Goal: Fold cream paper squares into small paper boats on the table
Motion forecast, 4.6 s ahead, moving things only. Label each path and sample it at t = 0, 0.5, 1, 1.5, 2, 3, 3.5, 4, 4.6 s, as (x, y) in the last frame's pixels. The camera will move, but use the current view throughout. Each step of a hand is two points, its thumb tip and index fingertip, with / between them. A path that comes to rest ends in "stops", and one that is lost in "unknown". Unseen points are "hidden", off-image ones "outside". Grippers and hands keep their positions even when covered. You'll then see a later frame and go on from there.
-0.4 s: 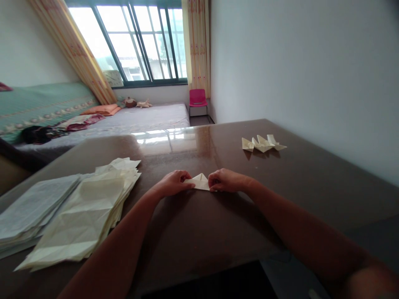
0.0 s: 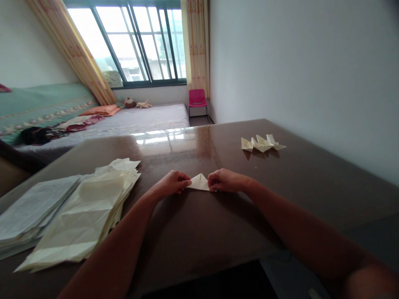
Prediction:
cream folded paper boat: (199, 183) (198, 174) (198, 170) (199, 169) (198, 171) (201, 175) (201, 176) (202, 179) (202, 181)
left hand: (194, 183)/(192, 186) (194, 177)/(188, 179) (194, 173)/(188, 174) (194, 172)/(189, 174) (193, 170)/(187, 175) (201, 176)/(204, 168) (198, 177)/(203, 171) (193, 178)/(197, 172) (196, 184)/(200, 186)
right hand: (213, 191)/(211, 191) (210, 176)/(210, 174) (208, 172)/(207, 174) (209, 171)/(212, 174) (206, 172)/(212, 176) (204, 179)/(200, 169) (204, 176)/(201, 172) (209, 176)/(205, 173) (214, 180)/(207, 181)

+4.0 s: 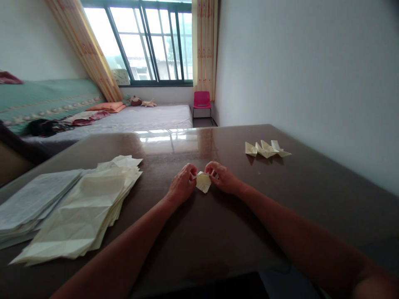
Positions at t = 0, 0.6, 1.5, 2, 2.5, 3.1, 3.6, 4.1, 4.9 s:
left hand: (195, 180)/(199, 174) (197, 186)/(201, 189) (198, 187)/(199, 187) (198, 186)/(197, 187) (198, 187)/(198, 187) (197, 189)/(202, 191) (197, 190)/(201, 193) (199, 189)/(201, 189) (198, 179)/(199, 176)
right hand: (211, 178)/(207, 175) (216, 183)/(209, 184) (207, 185)/(202, 182) (206, 184)/(201, 183) (203, 186)/(201, 185) (214, 191)/(202, 193) (212, 184)/(199, 180) (215, 184)/(202, 177) (208, 176)/(206, 175)

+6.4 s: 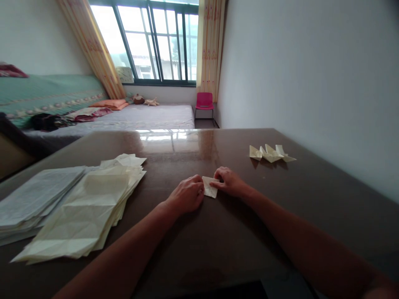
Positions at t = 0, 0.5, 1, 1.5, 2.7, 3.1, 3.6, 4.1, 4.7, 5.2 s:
cream folded paper boat: (210, 187) (207, 174) (208, 181) (208, 180) (209, 180) (207, 180) (204, 180) (205, 181) stops
left hand: (202, 190)/(202, 194) (202, 177)/(201, 179) (201, 184)/(203, 185) (202, 181)/(203, 181) (201, 189)/(209, 185) (197, 190)/(202, 191) (198, 181)/(201, 180) (205, 180)/(206, 174) (206, 183)/(209, 169) (204, 184)/(206, 172)
right hand: (211, 182)/(216, 181) (209, 181)/(210, 170) (215, 181)/(212, 180) (215, 181)/(213, 183) (219, 189)/(212, 182) (221, 190)/(217, 188) (207, 184)/(204, 177) (206, 183)/(201, 176) (208, 188)/(200, 182) (208, 184)/(203, 178)

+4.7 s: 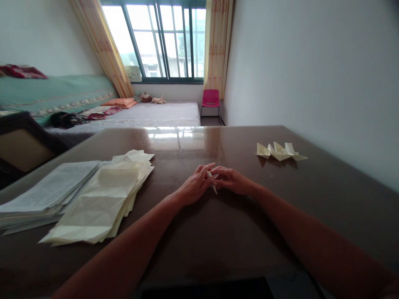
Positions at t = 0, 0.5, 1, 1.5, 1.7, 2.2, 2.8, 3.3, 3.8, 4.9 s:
cream folded paper boat: (211, 179) (212, 179) (211, 186) (212, 184) (212, 184) (213, 177) (211, 183) (210, 179) (212, 179) (211, 168)
left hand: (213, 179)/(215, 165) (210, 180)/(213, 169) (206, 186)/(208, 185) (211, 188)/(210, 178) (210, 188)/(207, 184) (212, 177)/(209, 182) (211, 175)/(206, 184) (209, 174)/(211, 175) (209, 173)/(208, 174) (209, 177)/(207, 173)
right hand: (214, 184)/(206, 178) (214, 180)/(209, 174) (219, 186)/(215, 187) (212, 191)/(211, 179) (212, 190)/(211, 180) (213, 184)/(214, 187) (213, 180)/(220, 188) (214, 178)/(213, 176) (216, 174)/(215, 175) (223, 164)/(223, 165)

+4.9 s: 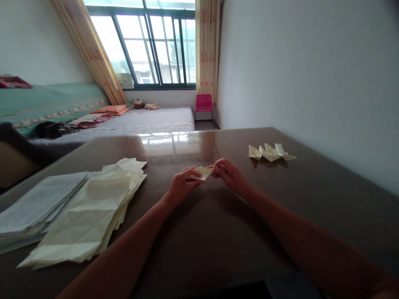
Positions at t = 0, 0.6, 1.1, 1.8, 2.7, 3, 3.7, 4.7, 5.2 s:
cream folded paper boat: (204, 173) (205, 173) (206, 178) (211, 177) (208, 179) (231, 162) (296, 151) (292, 153) (292, 153)
creased cream paper sheet: (86, 215) (86, 215) (86, 215) (86, 215) (86, 215) (86, 215) (86, 215) (74, 219) (79, 216)
left hand: (203, 182)/(201, 178) (201, 176)/(196, 177) (203, 180)/(201, 172) (197, 184)/(199, 175) (198, 180)/(201, 180) (197, 177)/(198, 167) (196, 179)/(197, 172) (128, 199)/(111, 187) (128, 188)/(120, 186)
right hand: (215, 169)/(216, 169) (212, 175)/(212, 166) (210, 181)/(209, 181) (221, 185)/(218, 174) (213, 185)/(210, 180) (244, 167)/(240, 165) (299, 150)/(299, 142) (210, 185)/(205, 183) (209, 185)/(205, 184)

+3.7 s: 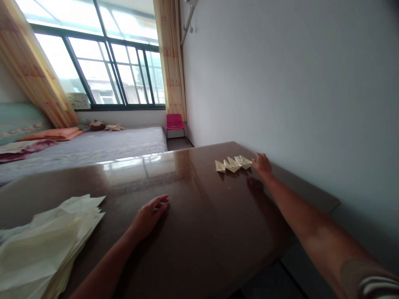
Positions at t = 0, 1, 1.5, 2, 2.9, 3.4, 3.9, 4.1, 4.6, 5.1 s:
creased cream paper sheet: (25, 262) outside outside outside (167, 200) (165, 198) (167, 196) (166, 195) (164, 193) (167, 195)
left hand: (166, 205)/(168, 197) (75, 255)/(47, 244) (76, 239)/(63, 239) (40, 242)/(37, 255) (159, 212)/(161, 214) (157, 204)/(154, 190) (160, 203)/(164, 200) (163, 205)/(166, 201) (170, 214)/(179, 204) (159, 214)/(164, 213)
right hand: (252, 160)/(251, 154) (181, 209)/(176, 208) (181, 208)/(177, 208) (181, 208)/(177, 208) (194, 210)/(182, 200) (185, 194)/(185, 188) (184, 193)/(182, 193) (185, 194)/(182, 193) (182, 203)/(177, 202) (186, 205)/(186, 207)

